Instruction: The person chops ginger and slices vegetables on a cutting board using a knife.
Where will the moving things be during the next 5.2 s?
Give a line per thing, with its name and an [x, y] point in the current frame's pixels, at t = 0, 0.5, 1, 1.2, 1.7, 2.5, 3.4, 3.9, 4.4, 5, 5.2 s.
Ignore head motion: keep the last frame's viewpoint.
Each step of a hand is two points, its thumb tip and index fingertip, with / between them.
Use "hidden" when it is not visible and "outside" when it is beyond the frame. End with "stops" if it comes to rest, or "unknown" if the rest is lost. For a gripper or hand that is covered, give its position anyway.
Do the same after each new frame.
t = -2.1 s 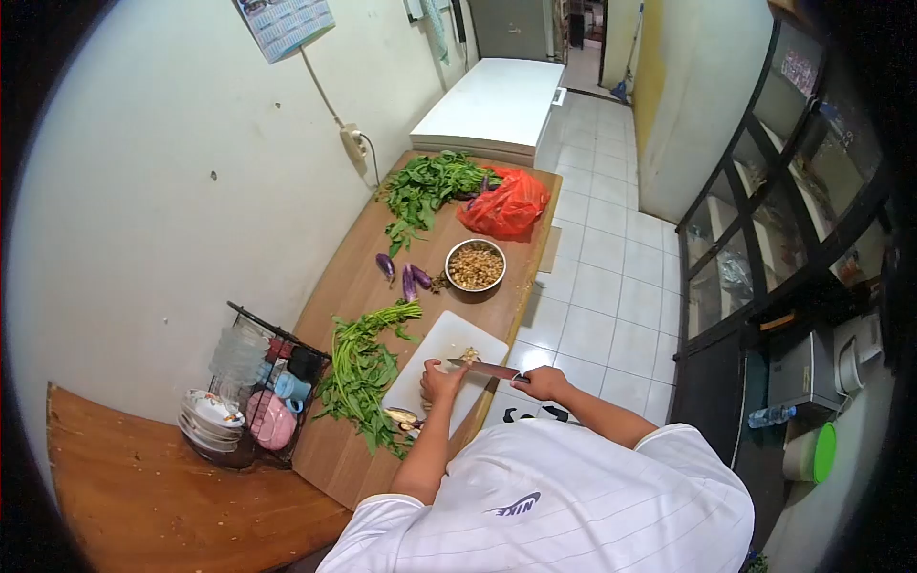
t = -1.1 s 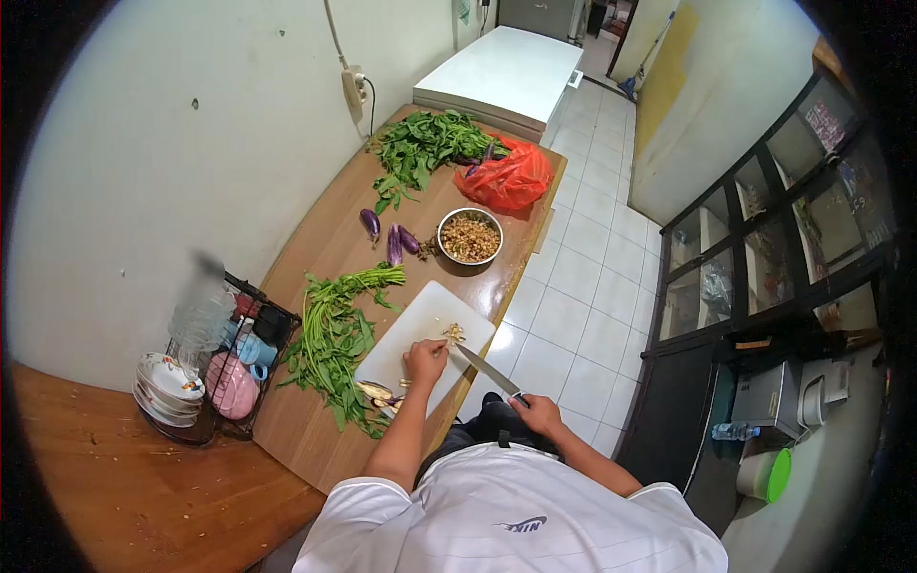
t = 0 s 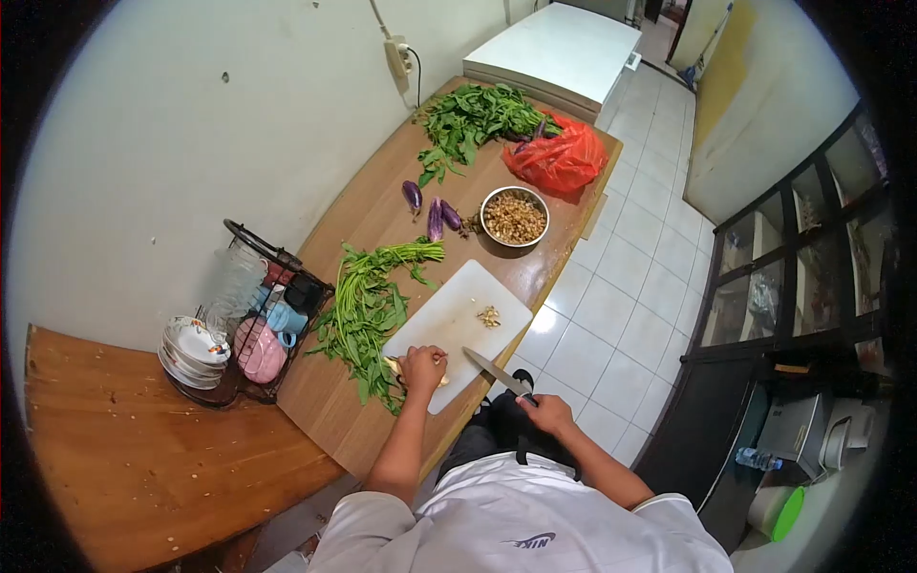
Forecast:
kitchen knife with black handle: [502, 375] [504, 350] [507, 358] [500, 355] [506, 361] [501, 361] [492, 359] [500, 368] [501, 372] [501, 372] [488, 363]
left hand: [444, 360]/[442, 356] [470, 341]/[464, 334] [471, 344]/[468, 342] [470, 343]/[467, 342] [469, 345]/[466, 344] [467, 347]/[463, 346] [465, 349]/[462, 348] [466, 351]/[461, 349] [464, 354]/[460, 353] stops
right hand: [518, 400]/[532, 407] [523, 372]/[532, 383] [527, 374]/[538, 386] [520, 373]/[531, 385] [527, 376]/[535, 388] [517, 377]/[530, 386] [513, 376]/[527, 389] [520, 383]/[531, 392] [519, 387]/[530, 397] [521, 388]/[533, 400] [510, 379]/[526, 388]

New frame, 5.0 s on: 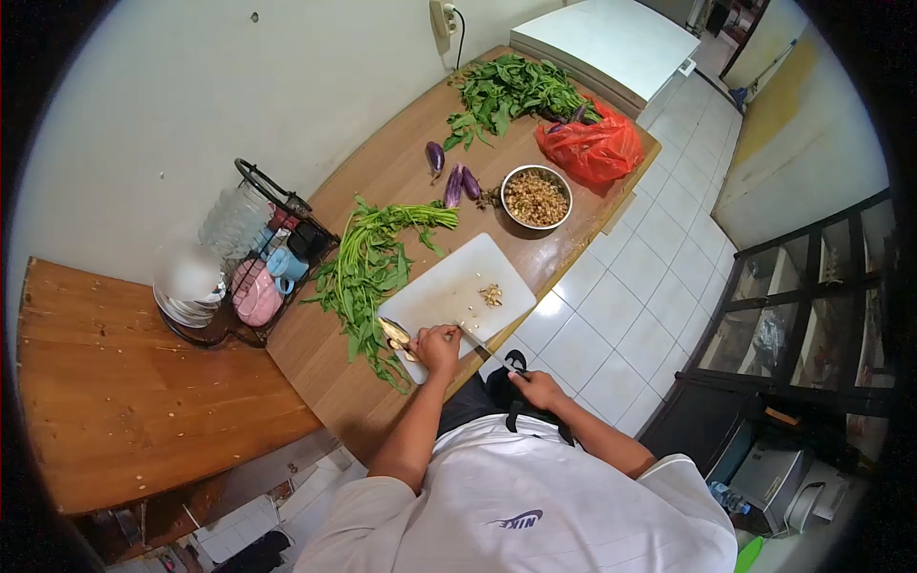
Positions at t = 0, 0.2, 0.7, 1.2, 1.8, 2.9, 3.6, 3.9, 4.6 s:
kitchen knife with black handle: [493, 354] [482, 342] [482, 342] [478, 344] [506, 341] [508, 311] [520, 333] [516, 331] [516, 340]
left hand: [458, 332]/[456, 332] [457, 331]/[455, 331] [456, 333]/[453, 332] [455, 333]/[452, 333] [463, 311]/[461, 305] [475, 320]/[455, 299] [478, 294]/[463, 288] [486, 299]/[469, 290] [476, 282]/[467, 275]
right hand: [510, 374]/[520, 388] [501, 363]/[516, 375] [499, 363]/[514, 375] [498, 365]/[513, 378] [523, 369]/[533, 380] [524, 334]/[537, 346] [535, 361]/[545, 368] [530, 361]/[542, 368] [523, 371]/[538, 385]

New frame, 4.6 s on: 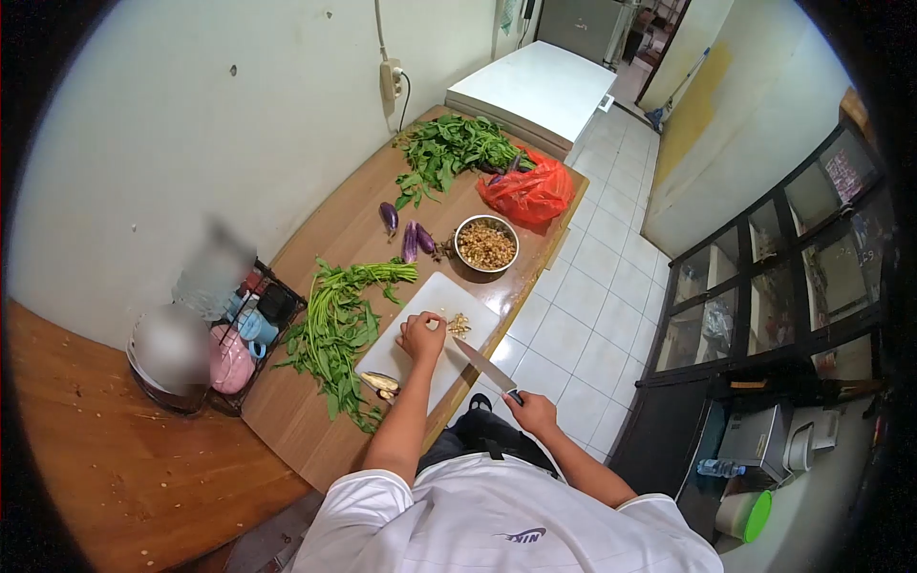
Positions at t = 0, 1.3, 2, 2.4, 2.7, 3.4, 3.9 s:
kitchen knife with black handle: [491, 371] [468, 379] [464, 381] stops
left hand: [445, 326]/[436, 321] [420, 372]/[417, 371] [428, 360]/[425, 360] stops
right hand: [504, 397]/[519, 408] [489, 402]/[500, 410] [480, 394]/[494, 412] [475, 390]/[490, 406] [483, 398]/[497, 414] stops

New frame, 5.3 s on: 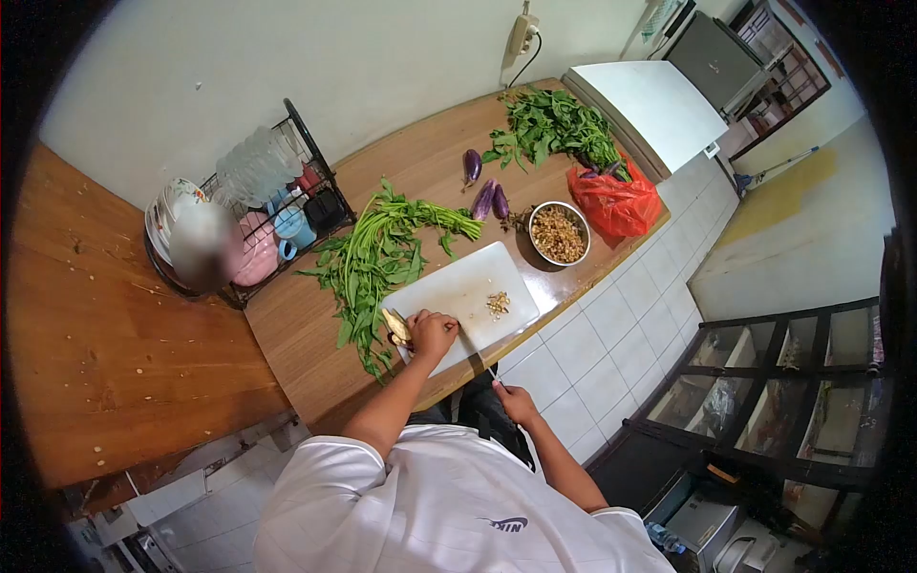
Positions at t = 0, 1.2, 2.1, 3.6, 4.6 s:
kitchen knife with black handle: [480, 358] [478, 357] [476, 360] [512, 352] [479, 356]
thin eggplant strip: hidden hidden hidden [435, 338] [457, 324]
left hand: [455, 326]/[455, 324] [454, 328]/[454, 326] [453, 338]/[451, 334] [436, 342]/[434, 335] [460, 329]/[458, 325]
right hand: [494, 382]/[500, 398] [491, 381]/[497, 405] [489, 386]/[496, 401] [517, 384]/[524, 389] [491, 383]/[494, 407]

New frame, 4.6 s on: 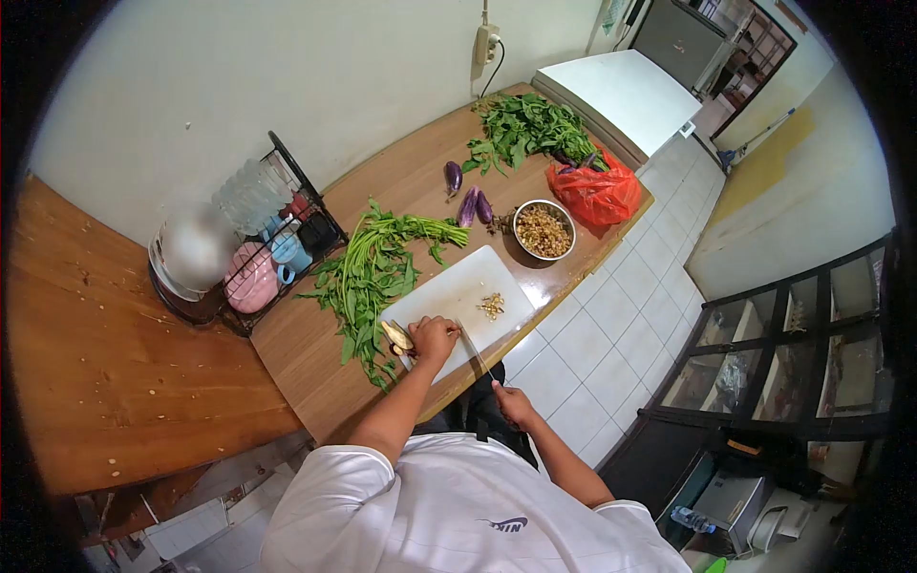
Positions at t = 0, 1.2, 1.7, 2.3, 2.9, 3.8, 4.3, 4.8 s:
right hand: [493, 381]/[499, 405] [493, 371]/[500, 386] stops

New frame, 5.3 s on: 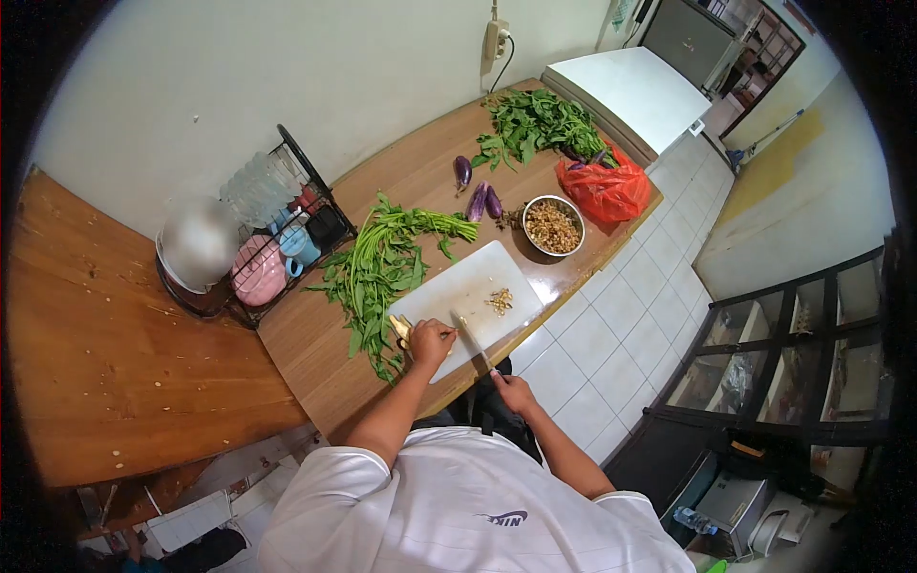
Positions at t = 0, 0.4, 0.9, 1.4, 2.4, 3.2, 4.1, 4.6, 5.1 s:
kitchen knife with black handle: [479, 347] [475, 354] [477, 351] [473, 354] [474, 355] [479, 358] [521, 343] [530, 338] [508, 349]
thin eggplant strip: hidden hidden hidden hidden hidden hidden [477, 341] [477, 341] [462, 363]
left hand: [454, 334]/[451, 332] [452, 334]/[449, 332] [454, 334]/[450, 333] [451, 335]/[449, 333] [454, 332]/[451, 331] [454, 344]/[439, 329] [505, 307]/[484, 294] [456, 325]/[452, 320] [444, 353]/[442, 345]
right hand: [492, 372]/[498, 388] [489, 379]/[497, 392] [488, 378]/[496, 389] [487, 379]/[495, 391] [488, 380]/[498, 391] [494, 383]/[506, 395] [527, 371]/[539, 380] [535, 371]/[544, 380] [519, 378]/[528, 388]

